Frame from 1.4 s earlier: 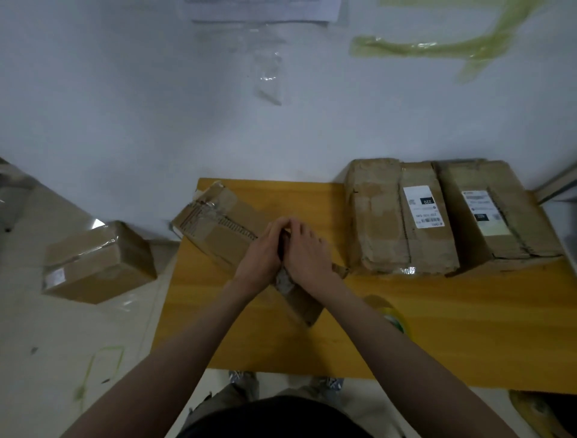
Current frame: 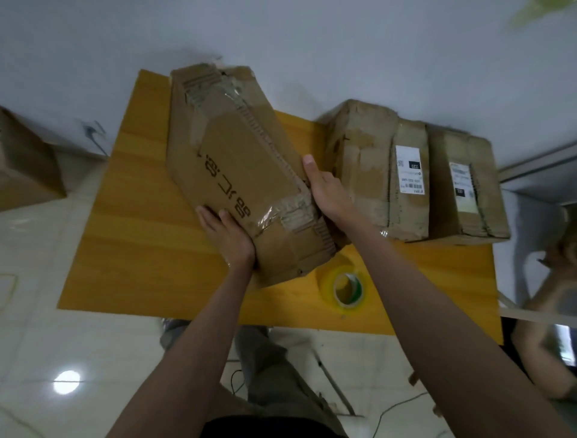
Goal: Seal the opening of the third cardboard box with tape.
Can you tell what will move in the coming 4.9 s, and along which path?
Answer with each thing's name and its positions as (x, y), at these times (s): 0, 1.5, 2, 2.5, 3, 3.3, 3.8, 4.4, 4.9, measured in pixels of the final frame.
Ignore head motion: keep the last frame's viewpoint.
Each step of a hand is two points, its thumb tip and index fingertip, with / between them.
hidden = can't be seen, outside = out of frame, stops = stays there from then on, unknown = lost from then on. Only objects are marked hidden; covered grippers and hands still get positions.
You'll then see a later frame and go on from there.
flat cardboard box with black Chinese lettering and white label: (248, 176) (136, 205) (150, 210) (214, 205) (212, 215) (213, 218) (212, 218) (211, 220) (213, 224)
left hand: (219, 210)/(200, 207) (108, 210)/(36, 184) (70, 215)/(59, 195) (148, 205)/(170, 213) (155, 162)/(123, 150) (188, 115)/(176, 96) (180, 117)/(162, 87) (130, 116)/(164, 129) (160, 150)/(166, 166)
right hand: (306, 155)/(292, 184) (196, 219)/(206, 193) (229, 228)/(216, 230) (274, 235)/(261, 240) (272, 181)/(294, 170) (198, 111)/(207, 87) (270, 125)/(287, 114) (275, 146)/(247, 158) (272, 166)/(253, 183)

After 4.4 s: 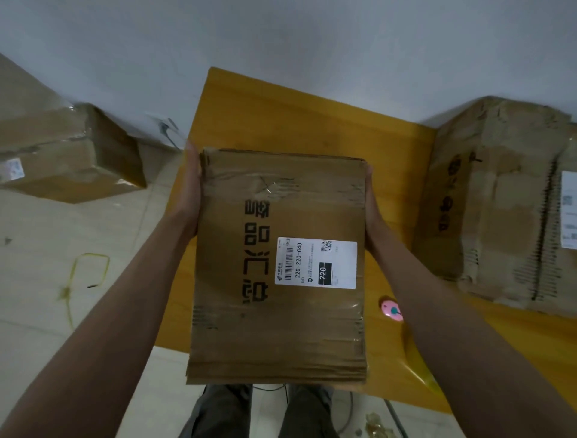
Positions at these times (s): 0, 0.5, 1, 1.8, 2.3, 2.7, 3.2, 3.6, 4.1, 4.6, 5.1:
flat cardboard box with black Chinese lettering and white label: (279, 266) (282, 269) (300, 254) (259, 278) (257, 262) (241, 269) (186, 299) (157, 304) (154, 301) (169, 296) (235, 286)
left hand: (194, 142)/(232, 152) (226, 181)/(233, 194) (226, 170)/(241, 186) (150, 112)/(175, 124) (141, 123)/(158, 138) (136, 113)/(153, 130) (131, 205)/(31, 170) (90, 253)/(29, 212) (92, 239)/(43, 192) (72, 244)/(39, 205) (252, 200)/(177, 148)
right hand: (368, 169)/(328, 182) (361, 199)/(332, 214) (401, 182)/(364, 188) (143, 62)/(156, 5) (268, 90)/(305, 55) (202, 286)/(216, 224) (219, 266)/(218, 223) (187, 286)/(196, 241) (204, 183)/(227, 146) (227, 160)/(244, 136) (284, 229)/(285, 207)

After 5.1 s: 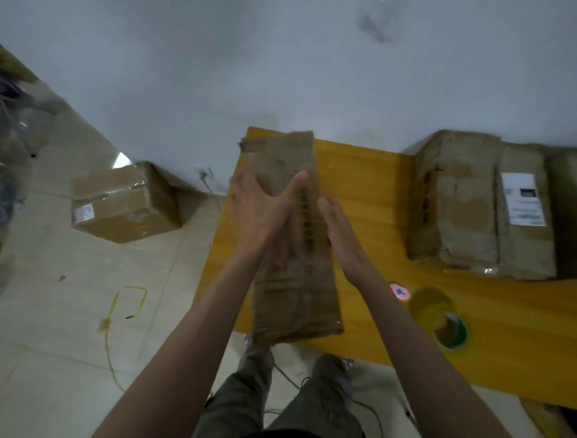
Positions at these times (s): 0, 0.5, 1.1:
flat cardboard box with black Chinese lettering and white label: (288, 238) (355, 242) (365, 186)
left hand: (303, 173)/(257, 158) (316, 258)/(300, 266) (332, 205)/(310, 207)
right hand: (317, 199)/(315, 194) (421, 230)/(406, 230) (414, 192)/(420, 189)

